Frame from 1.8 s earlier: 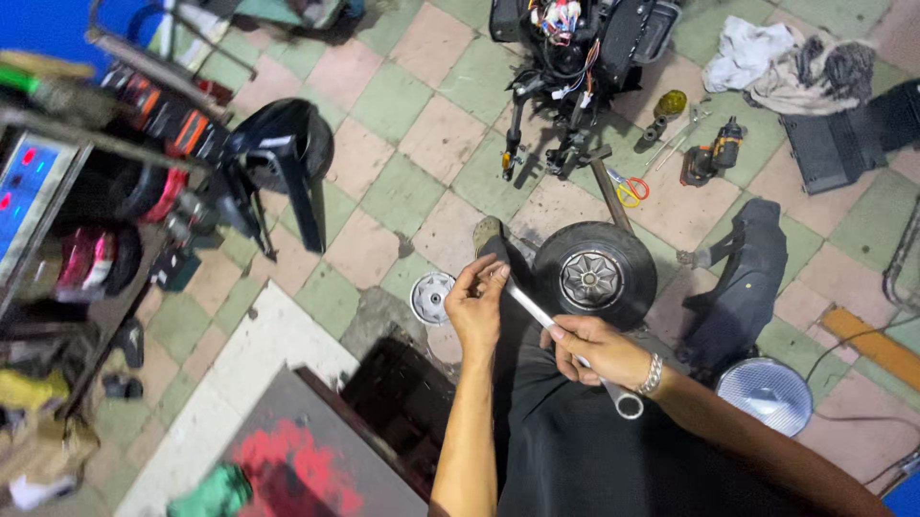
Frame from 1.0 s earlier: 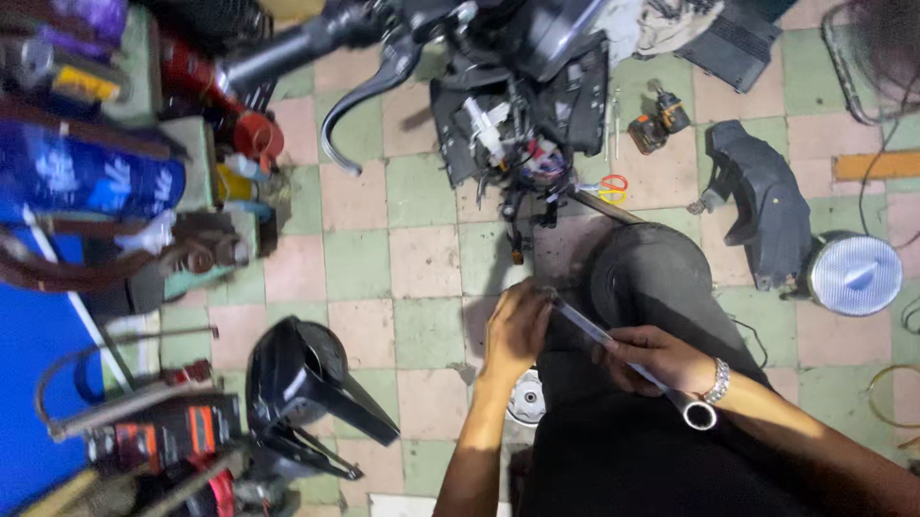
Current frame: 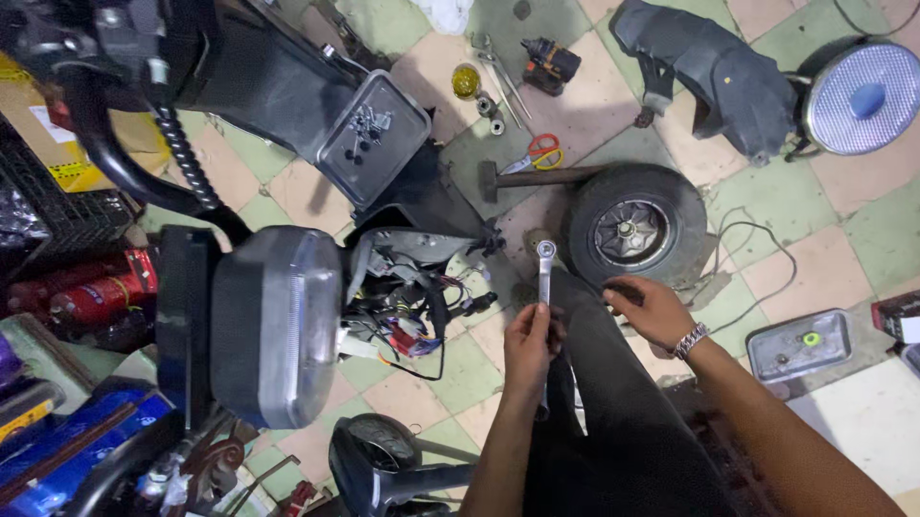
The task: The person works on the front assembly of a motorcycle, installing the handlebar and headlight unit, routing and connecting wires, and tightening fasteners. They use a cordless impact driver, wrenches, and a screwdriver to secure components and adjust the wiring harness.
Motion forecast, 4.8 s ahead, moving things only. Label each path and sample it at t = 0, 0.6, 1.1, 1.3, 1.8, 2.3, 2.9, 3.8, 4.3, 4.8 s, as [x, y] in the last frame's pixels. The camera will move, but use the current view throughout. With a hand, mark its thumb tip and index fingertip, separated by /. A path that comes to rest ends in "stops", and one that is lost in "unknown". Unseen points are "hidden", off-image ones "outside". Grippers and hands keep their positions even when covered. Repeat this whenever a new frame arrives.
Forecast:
silver ring wrench: [543, 319] [523, 351] [491, 500] outside outside outside outside outside outside [570, 503]
left hand: [542, 305]/[558, 315] [525, 352]/[534, 361] [564, 468]/[559, 467] outside outside outside outside outside outside [576, 512]/[574, 508]
right hand: [607, 299]/[607, 286] [541, 305]/[538, 291] [562, 469]/[571, 445] outside outside outside outside outside outside [614, 493]/[599, 483]

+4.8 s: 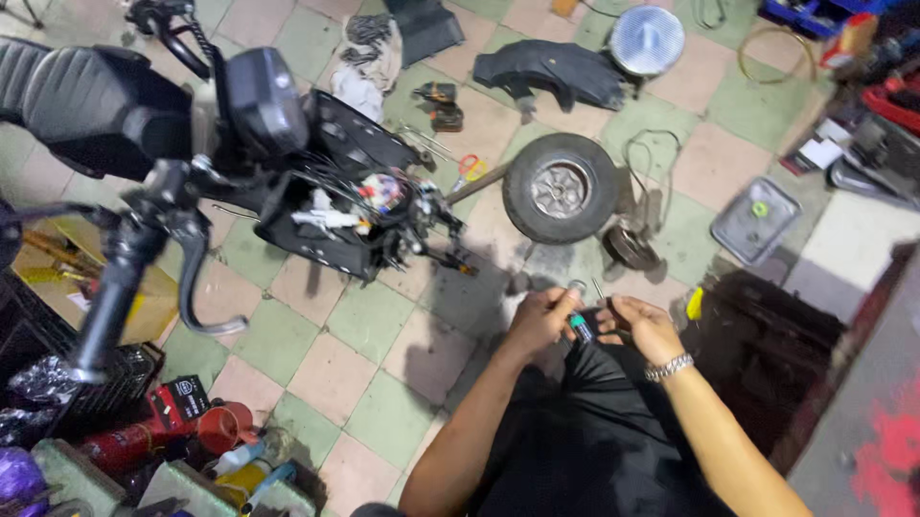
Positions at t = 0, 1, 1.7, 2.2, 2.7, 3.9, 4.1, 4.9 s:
silver ring wrench: [572, 299] [460, 187] [433, 116] [412, 219] [422, 283] [386, 254] [400, 274] [341, 244]
orange and black cordless impact driver: [440, 106] [446, 125] [607, 117] [576, 198] [558, 218] [505, 205] [499, 190] [461, 141]
chrome deep socket with green band: [581, 327] [467, 174] [432, 77] [436, 174] [445, 218] [408, 197] [395, 180] [354, 123]
left hand: [577, 295]/[582, 310] [443, 178]/[459, 177] [393, 85]/[420, 83] [376, 145]/[405, 159] [409, 188]/[429, 210] [345, 195]/[361, 189] [347, 225]/[368, 227] [355, 257]/[363, 251]
right hand: [618, 301]/[606, 308] [444, 131]/[442, 99] [569, 123]/[567, 111] [549, 215]/[533, 188] [545, 229]/[524, 195] [477, 208]/[471, 211] [468, 189]/[468, 191] [425, 139]/[424, 146]

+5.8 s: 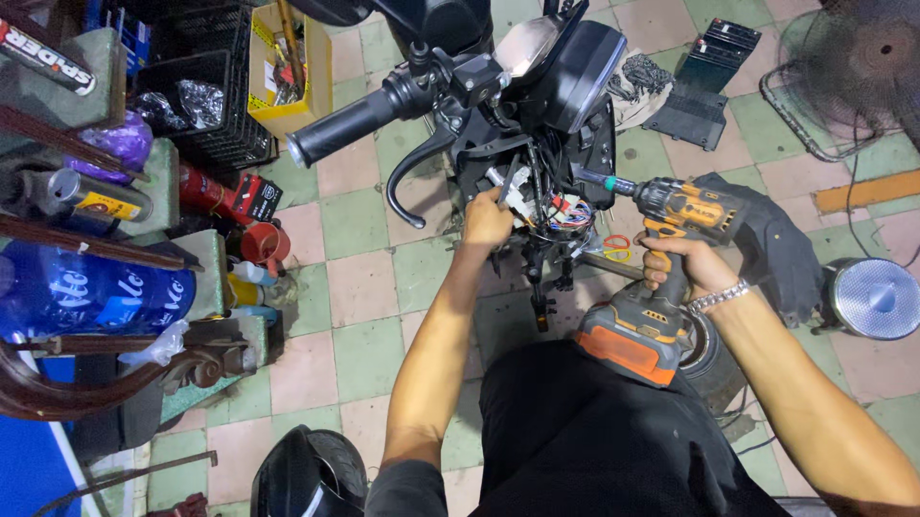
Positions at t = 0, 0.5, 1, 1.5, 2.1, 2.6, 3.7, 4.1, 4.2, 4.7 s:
silver ring wrench: [503, 194] [493, 204] [488, 207] [488, 207] [487, 201] [484, 205] [495, 205] [497, 197] [498, 195] [489, 182]
orange and black cordless impact driver: [670, 261] [621, 214] [591, 238] [594, 239] [614, 222] [602, 228] [605, 222] [609, 216] stops
chrome deep socket with green band: [607, 182] [564, 157] [536, 182] [553, 182] [549, 170] [552, 172] [554, 166] [559, 158] stops
left hand: [506, 201]/[510, 190] [496, 215]/[497, 202] [487, 225]/[485, 204] [485, 230]/[481, 211] [483, 220]/[479, 208] [479, 225]/[481, 207] [493, 221]/[496, 204] [497, 211]/[504, 199] [498, 208]/[504, 196] [496, 190]/[499, 174]
right hand: [648, 239]/[641, 241] [587, 207]/[592, 204] [563, 231]/[565, 226] [567, 227]/[571, 227] [577, 217]/[578, 209] [572, 219]/[570, 216] [581, 216]/[588, 214] [585, 206]/[589, 205] [587, 204]/[589, 203] [582, 198]/[582, 196]

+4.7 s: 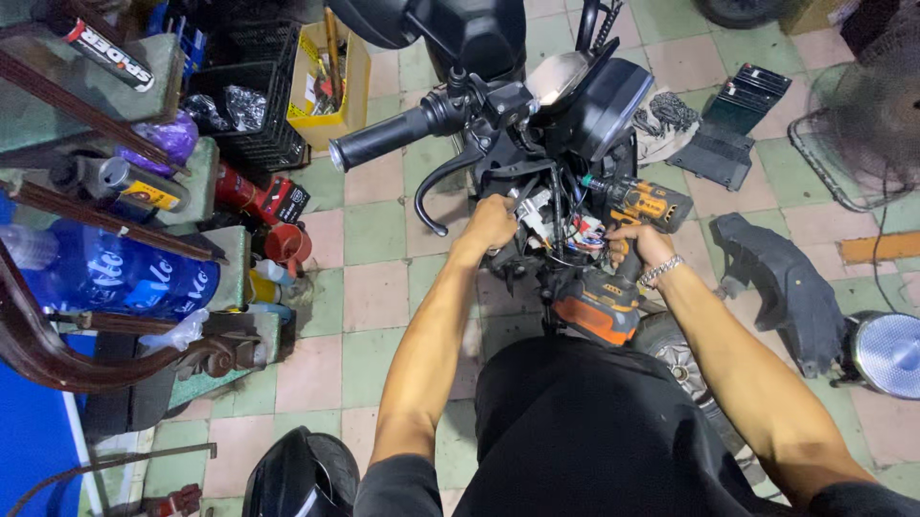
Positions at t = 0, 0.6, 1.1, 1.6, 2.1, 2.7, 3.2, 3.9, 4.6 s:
silver ring wrench: [510, 204] [516, 204] [511, 220] [506, 225] [499, 224] [555, 345] [630, 447] outside outside
orange and black cordless impact driver: [628, 244] [629, 244] [625, 250] [622, 254] [627, 244] [634, 392] outside outside outside
chrome deep socket with green band: [585, 181] [586, 181] [579, 195] [569, 201] [568, 201] [622, 314] [596, 470] outside hidden
left hand: [517, 212]/[521, 197] [518, 218]/[528, 206] [507, 232]/[514, 227] [503, 232]/[508, 226] [498, 236]/[498, 228] [555, 363]/[529, 373] [618, 472]/[597, 472] outside outside
right hand: [601, 227]/[601, 225] [606, 231]/[599, 227] [604, 246]/[606, 239] [599, 250]/[598, 257] [600, 247]/[600, 231] [617, 399]/[626, 375] outside outside outside

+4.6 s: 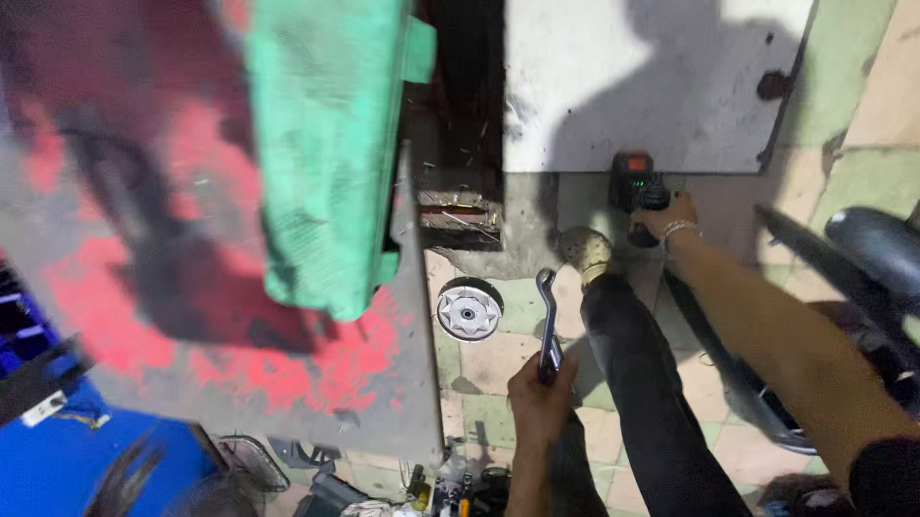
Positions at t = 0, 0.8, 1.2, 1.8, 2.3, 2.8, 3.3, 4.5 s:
silver ring wrench: [548, 342] [385, 259] [247, 142] [387, 346] hidden hidden hidden hidden
orange and black cordless impact driver: [640, 198] [620, 179] [620, 179] [620, 179] [620, 179] hidden hidden hidden
green plastic socket case: [331, 144] [300, 52] [250, 44] [275, 46] [68, 154] hidden hidden hidden
left hand: [571, 359]/[566, 374] [428, 247]/[437, 266] [264, 83]/[292, 152] [397, 352]/[370, 360] [369, 455]/[382, 443] outside outside outside
right hand: [623, 204]/[653, 187] outside outside [277, 141]/[245, 37] [488, 452]/[482, 422] outside outside outside

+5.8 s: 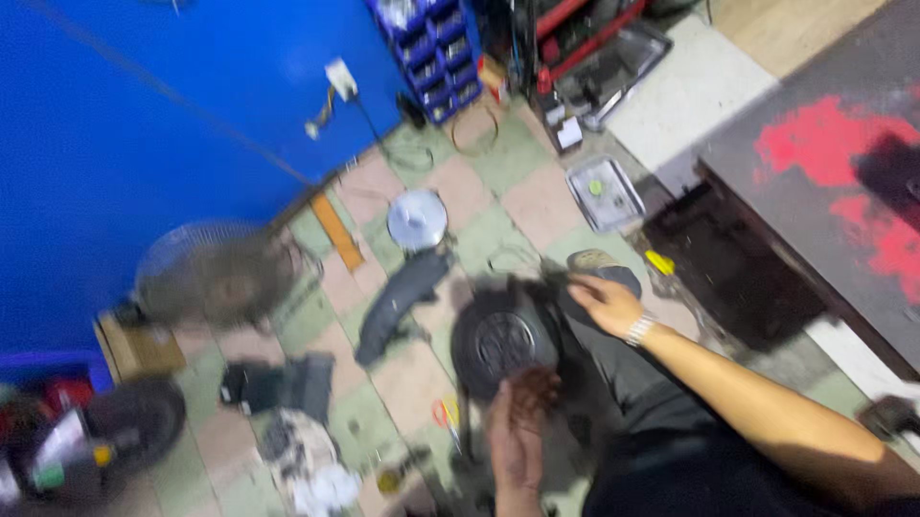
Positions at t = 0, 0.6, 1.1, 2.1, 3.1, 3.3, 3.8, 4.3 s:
white zip tie: hidden hidden hidden hidden [352, 187] [467, 273] [565, 438] outside
left hand: [498, 385]/[527, 367] [502, 116]/[513, 118] [583, 13]/[586, 20] outside [424, 120]/[423, 131] [461, 242]/[456, 250] [585, 465]/[573, 458] outside
right hand: [574, 293]/[571, 280] [555, 139]/[549, 127] [607, 17]/[608, 14] outside [403, 138]/[411, 152] [442, 213]/[449, 225] [518, 388]/[528, 383] outside

